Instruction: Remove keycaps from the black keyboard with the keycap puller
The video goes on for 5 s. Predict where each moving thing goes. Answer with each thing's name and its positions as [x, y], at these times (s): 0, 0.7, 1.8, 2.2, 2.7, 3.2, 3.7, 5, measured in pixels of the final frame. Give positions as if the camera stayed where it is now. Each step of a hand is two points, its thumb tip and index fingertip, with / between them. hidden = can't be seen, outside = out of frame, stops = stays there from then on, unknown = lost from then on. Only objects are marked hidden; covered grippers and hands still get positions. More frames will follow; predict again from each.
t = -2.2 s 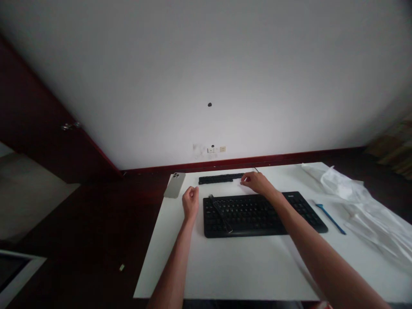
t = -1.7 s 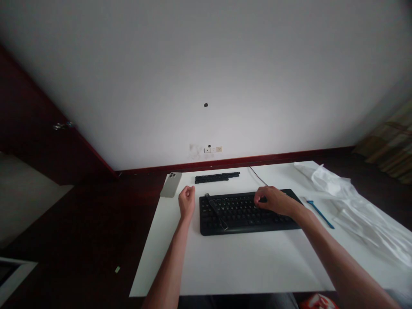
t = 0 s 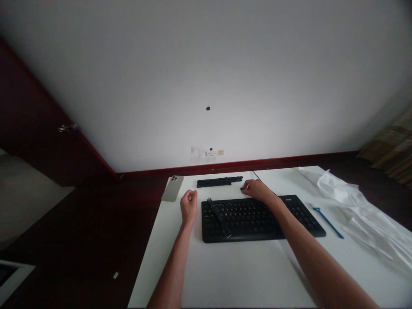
black keycap: [242, 189] [233, 183] [233, 183] [233, 183] [233, 183] [233, 183] [233, 183] hidden
black keycap: hidden hidden hidden [264, 210] [251, 193] [247, 192] [237, 184] [236, 183]
right hand: [244, 190]/[244, 190] [234, 185]/[236, 185] [255, 192]/[255, 192] [266, 211]/[264, 211] [252, 190]/[251, 193] [249, 193]/[251, 193] [239, 185]/[239, 186] [271, 212]/[270, 213]

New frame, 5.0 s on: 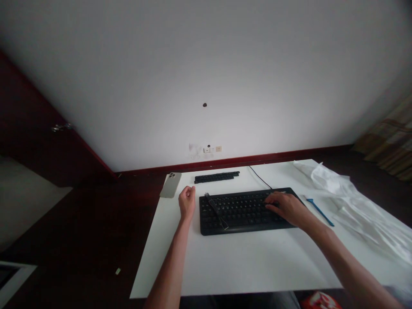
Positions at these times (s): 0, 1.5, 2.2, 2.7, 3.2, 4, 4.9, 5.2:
black keycap puller: [214, 210] [214, 210] [214, 210] [214, 210] [213, 207] [224, 189] [221, 191] [218, 194]
black keycap: [266, 203] [237, 178] stops
left hand: [194, 187]/[192, 197] [194, 186]/[192, 196] [194, 186]/[192, 196] [194, 186]/[192, 196] [194, 186]/[191, 196] [202, 208]/[202, 204] [208, 222]/[205, 205] [208, 222]/[206, 206]
right hand: [266, 204]/[265, 205] [239, 179]/[240, 179] [240, 178]/[240, 179] [239, 178]/[240, 178] [212, 207]/[219, 204] [216, 194]/[217, 190] [212, 196]/[216, 200] [209, 199]/[217, 205]

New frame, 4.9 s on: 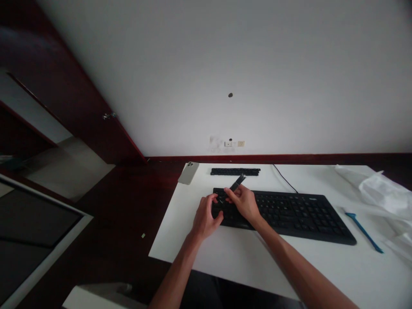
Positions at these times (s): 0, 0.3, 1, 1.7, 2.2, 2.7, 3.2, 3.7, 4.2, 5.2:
black keycap puller: [236, 185] [232, 188] [229, 188] [226, 187] [227, 184] [224, 194] [225, 184] [259, 182] [260, 182] [257, 185]
black keycap: hidden hidden hidden hidden hidden hidden [216, 203] [210, 197] [213, 182] [212, 175]
left hand: [219, 212]/[218, 196] [219, 212]/[218, 197] [216, 209]/[219, 203] [217, 207]/[219, 202] [217, 206]/[220, 202] [216, 205]/[219, 202] [215, 205]/[218, 201] [211, 199]/[212, 195] [213, 185]/[213, 183] [223, 196]/[223, 189]

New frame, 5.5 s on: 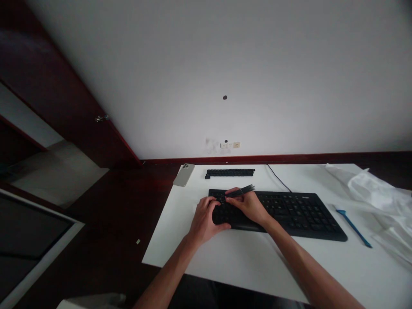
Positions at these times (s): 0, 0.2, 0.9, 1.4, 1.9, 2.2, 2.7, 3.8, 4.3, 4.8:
black keycap puller: [239, 192] [237, 194] [231, 195] [216, 198] [231, 195] [246, 185] [262, 183] [272, 181] stops
black keycap: hidden hidden hidden hidden [220, 204] [221, 206] [216, 203] [217, 182] [218, 184] [216, 181]
left hand: [229, 226]/[222, 206] [229, 227]/[221, 206] [226, 221]/[219, 205] [219, 209]/[219, 205] [219, 208]/[220, 205] [221, 208]/[222, 205] [217, 204]/[217, 203] [218, 182]/[220, 181] [218, 181]/[220, 182] [217, 182]/[217, 184]
right hand: [227, 199]/[226, 194] [225, 201]/[224, 197] [223, 203]/[222, 200] [220, 212]/[222, 213] [226, 208]/[222, 205] [237, 196]/[233, 191] [247, 190]/[247, 188] [257, 185]/[253, 183] stops

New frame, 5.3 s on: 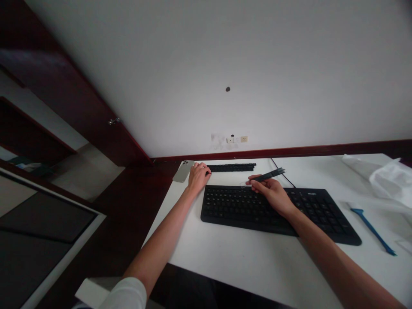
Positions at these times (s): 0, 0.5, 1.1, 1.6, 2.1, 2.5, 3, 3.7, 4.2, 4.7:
black keycap puller: [267, 176] [267, 177] [266, 176] [263, 177] [231, 181] [231, 184] [228, 186] [215, 197] [233, 192] [246, 178]
left hand: [210, 174]/[211, 174] [206, 176]/[203, 168] [209, 175]/[207, 167] [216, 199]/[214, 190] [227, 232]/[220, 201] [225, 231]/[219, 202] [224, 228]/[217, 202] [219, 205]/[216, 202] [220, 206]/[220, 201] [219, 206]/[220, 201]
right hand: [251, 181]/[249, 179] [251, 181]/[248, 179] [250, 181]/[248, 179] [247, 182]/[246, 180] [220, 191]/[221, 189] [222, 193]/[222, 192] [220, 197]/[218, 196] [216, 205]/[214, 209] [223, 202]/[218, 198] [233, 186]/[232, 185]

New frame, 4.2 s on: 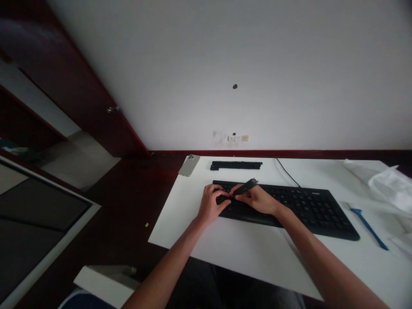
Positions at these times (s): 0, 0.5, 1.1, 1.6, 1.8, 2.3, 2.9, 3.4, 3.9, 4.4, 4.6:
black keycap puller: [245, 188] [257, 175] [258, 175] [258, 175] [258, 175] [258, 174] [250, 178] [245, 181] [241, 186] [243, 189] [249, 183]
black keycap: [229, 198] [227, 198] [221, 174] [222, 171] stops
left hand: [229, 201]/[229, 196] [228, 201]/[229, 196] [223, 175]/[223, 173] [223, 174]/[223, 172] [221, 171]/[222, 170] [221, 171]/[221, 168] [243, 218]/[234, 198] [242, 218]/[233, 198] [235, 204]/[231, 195] [233, 199]/[233, 197] [234, 202]/[234, 198]
right hand: [235, 196]/[229, 193] [244, 182]/[242, 181] [246, 181]/[243, 179] [246, 182]/[243, 179] [246, 182]/[243, 180] [246, 182]/[243, 180] [239, 188]/[236, 187] [237, 192]/[233, 190] [235, 196]/[231, 195] [238, 198]/[232, 197] [241, 193]/[237, 193]

